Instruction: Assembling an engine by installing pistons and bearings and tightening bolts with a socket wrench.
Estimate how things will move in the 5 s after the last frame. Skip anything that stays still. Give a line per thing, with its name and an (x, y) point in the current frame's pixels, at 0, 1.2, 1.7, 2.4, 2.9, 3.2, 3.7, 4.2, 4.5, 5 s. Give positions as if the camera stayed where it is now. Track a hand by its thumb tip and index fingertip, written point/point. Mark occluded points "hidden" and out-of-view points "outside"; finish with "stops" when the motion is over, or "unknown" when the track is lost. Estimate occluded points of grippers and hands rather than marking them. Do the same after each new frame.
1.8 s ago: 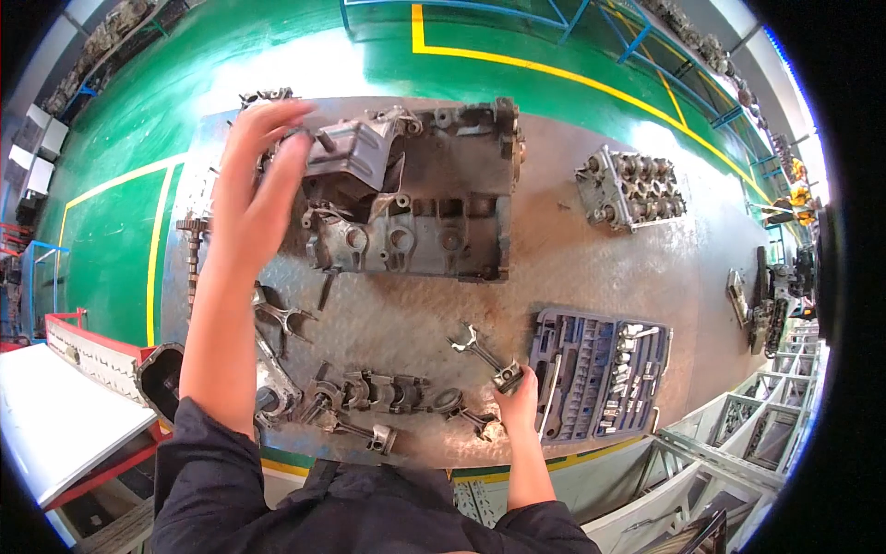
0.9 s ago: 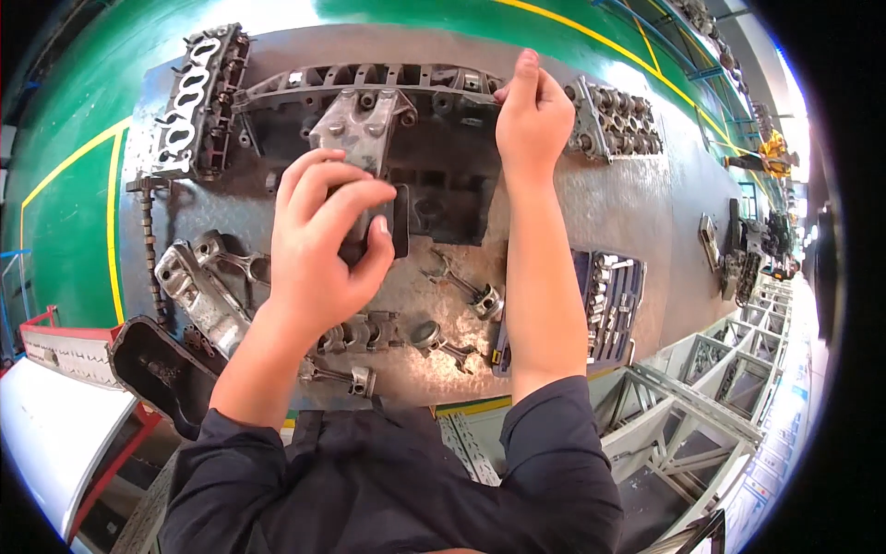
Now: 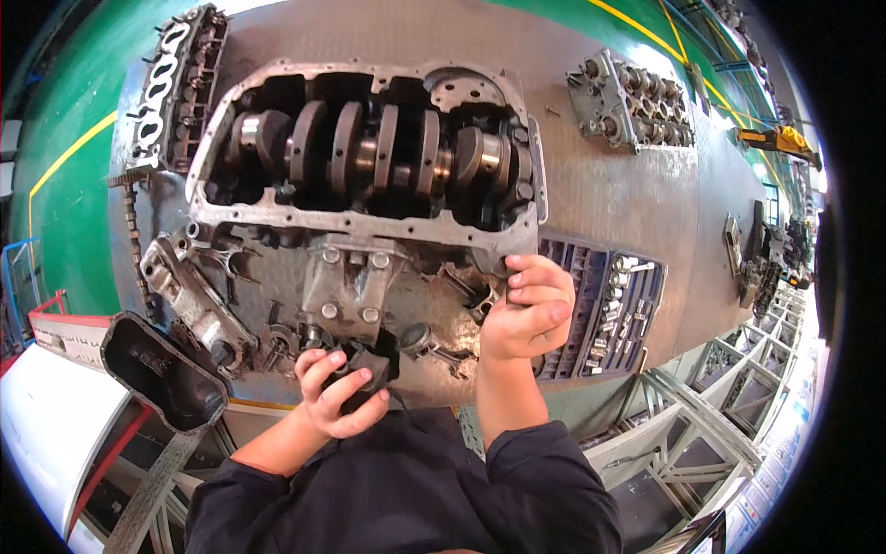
engine block with crankshaft and mount bracket: (367, 173) (384, 170) (381, 139) (381, 150) (376, 156) (373, 154) (374, 154) (369, 142) stops
left hand: (379, 392)/(385, 396) (297, 195)/(294, 172) (316, 154)/(301, 136) (262, 88)/(262, 80) (247, 83)/(253, 72) (242, 84)/(250, 73) (245, 87)/(251, 75) (223, 46)/(224, 49) (211, 42)/(208, 51) (212, 40)/(208, 46)
right hand: (564, 301)/(519, 293) (603, 242)/(556, 237) (599, 195)/(555, 203) (571, 74)/(518, 79) (457, 340)/(488, 292) (450, 309)/(478, 275) (524, 265)/(576, 176) outside/(476, 5) outside (471, 306)/(500, 258)

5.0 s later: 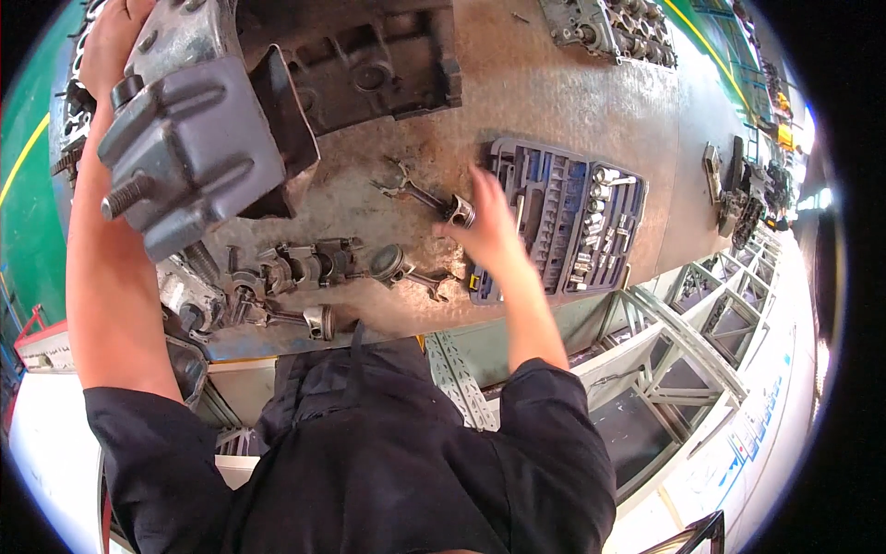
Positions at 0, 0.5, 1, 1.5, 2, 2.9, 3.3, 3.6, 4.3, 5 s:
engine block with crankshaft and mount bracket: (312, 62) (293, 56) (279, 59) (271, 48) (263, 23) (235, 20) (238, 28) (241, 22) (232, 18) (234, 2)
piston with connecting rod: (435, 201) (435, 201) (428, 191) (397, 164) (362, 133) (345, 120) (350, 135) (348, 133) (340, 118) (324, 104)
left hand: outside outside outside outside outside outside outside (143, 0)/outside (132, 7)/outside (137, 8)/outside
right hand: (445, 221)/(473, 167) (412, 215)/(434, 179) (418, 204)/(430, 198) (368, 164)/(381, 169) (334, 133)/(340, 136) (330, 122)/(352, 98) (349, 178)/(392, 119) (345, 161)/(361, 115) (314, 135)/(346, 98) (302, 120)/(326, 76)

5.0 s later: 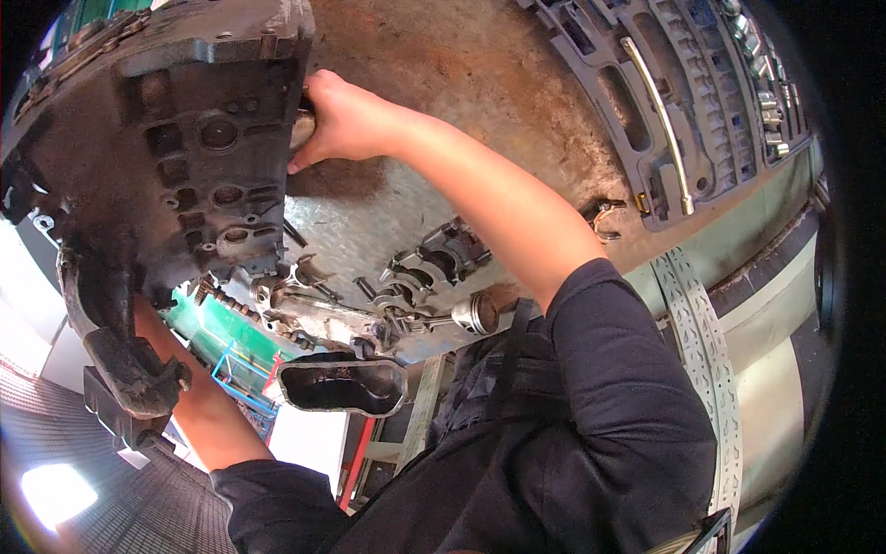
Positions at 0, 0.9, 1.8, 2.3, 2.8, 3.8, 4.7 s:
engine block with crankshaft and mount bracket: (166, 145) (163, 146) (153, 141) (147, 139) (145, 140) (156, 133) (152, 135)
piston with connecting rod: (300, 129) hidden (288, 130) (283, 124) stops
left hand: (114, 242)/(95, 229) (112, 241)/(84, 234) (121, 245)/(101, 225) (105, 251)/(82, 236) (106, 252)/(94, 242) (110, 234)/(81, 233) (99, 239)/(77, 233)
right hand: (297, 161)/(282, 104) (310, 56)/(271, 67) (291, 132)/(296, 92) (279, 141)/(283, 94) (278, 162)/(278, 100) stops

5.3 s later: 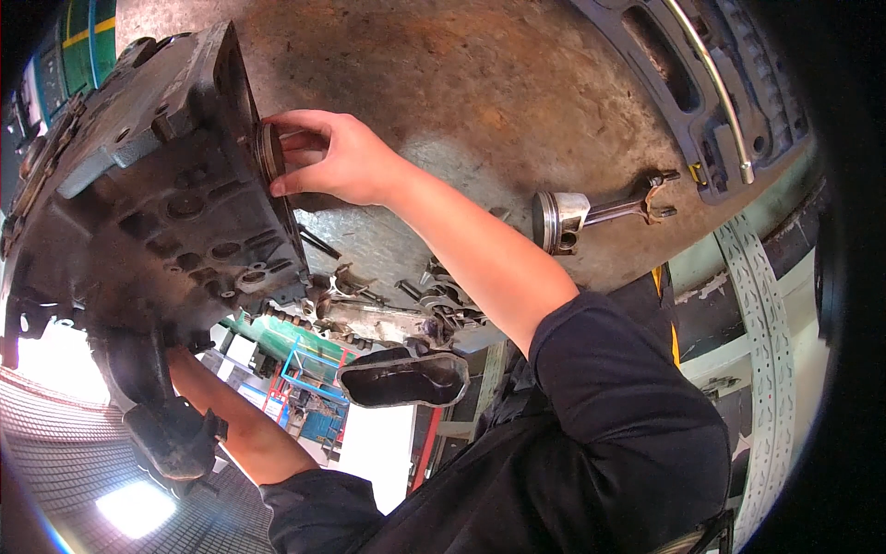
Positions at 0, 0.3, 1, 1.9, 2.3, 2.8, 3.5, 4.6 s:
engine block with crankshaft and mount bracket: (152, 191) (152, 193) (154, 191) (172, 200) (247, 152) (155, 213) (154, 253) (152, 262)
left hand: (129, 300)/(107, 300) (129, 301)/(107, 299) (127, 307)/(106, 306) (139, 303)/(130, 289) (174, 275)/(177, 282) (137, 311)/(148, 297) (156, 336)/(177, 329) (166, 352)/(187, 344)
right hand: (275, 191)/(261, 126) (274, 195)/(260, 132) (276, 181)/(259, 127) (288, 152)/(278, 140) (359, 75)/(321, 120) (374, 35)/(356, 54) (458, 20)/(435, 49) (422, 31)/(398, 50)

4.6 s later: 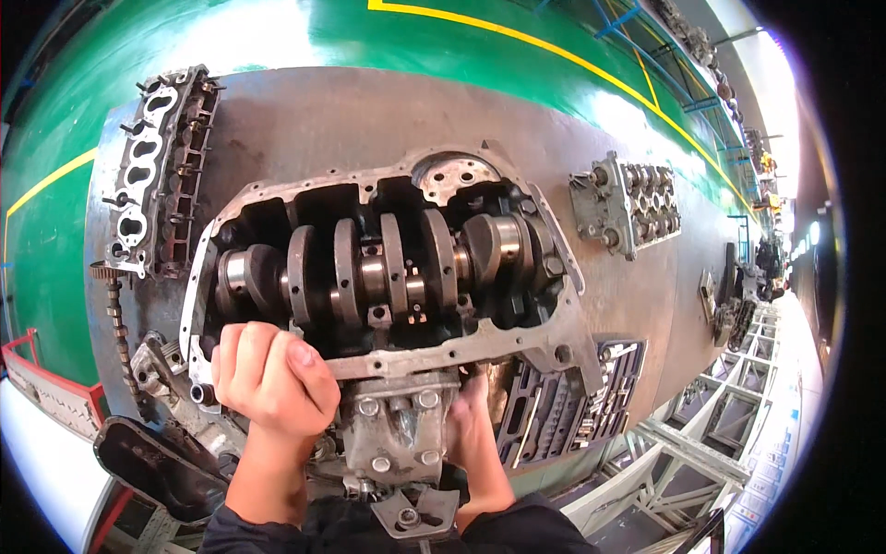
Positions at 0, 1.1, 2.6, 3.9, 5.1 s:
engine block with crankshaft and mount bracket: (388, 291) (394, 360) stops
left hand: (299, 339)/(295, 349) (336, 432)/(321, 420) (333, 552)/(334, 549) (286, 500)/(286, 495) (318, 439)/(279, 412)
right hand: (475, 349)/(454, 339) (556, 460)/(556, 427) (403, 437)/(426, 407) (376, 485)/(376, 456) (462, 491)/(468, 477)

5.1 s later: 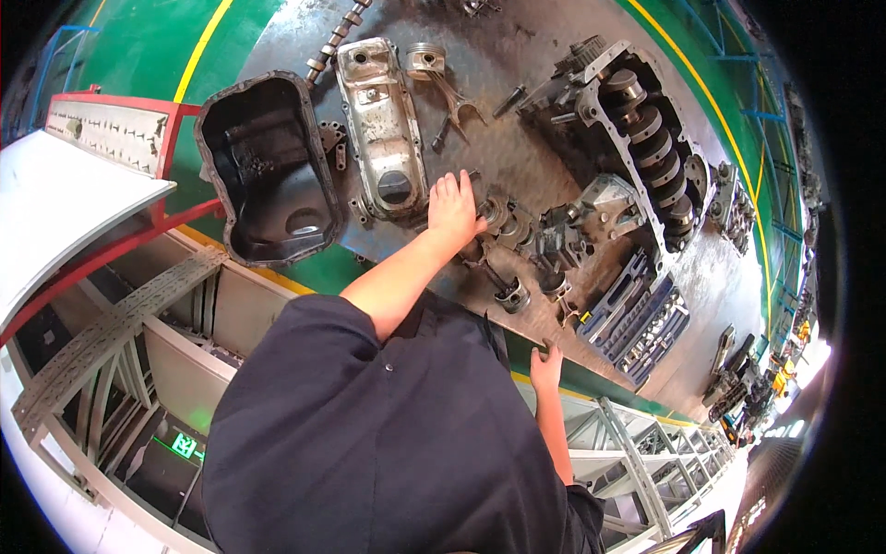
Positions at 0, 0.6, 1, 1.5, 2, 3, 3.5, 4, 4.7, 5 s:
black oil pan: (270, 169) (270, 169) (270, 169) (270, 169) (248, 162) (243, 175) stops
small metal bearing cap: (361, 212) (364, 216) (369, 231) (385, 239) stops
bunch of small metal bearing caps: (334, 143) (334, 143) (334, 143) (334, 143) (334, 143) (339, 142) (343, 159) (359, 219) stops
left hand: (478, 216)/(463, 171) (363, 227)/(361, 190) (377, 244)/(360, 210) (356, 193)/(318, 169) (309, 196)/(294, 162) (354, 160)/(316, 132) (358, 171)/(343, 141) (369, 244)/(337, 206) (365, 256)/(344, 235) (362, 254)/(347, 232)
right hand: (535, 349)/(544, 339) (536, 379)/(536, 375) (530, 365)/(531, 359) (536, 365)/(536, 361) (531, 369)/(529, 365) (532, 363)/(533, 356) (540, 347)/(541, 339) (518, 326)/(519, 311) (386, 232)/(376, 207) (381, 235)/(375, 209)

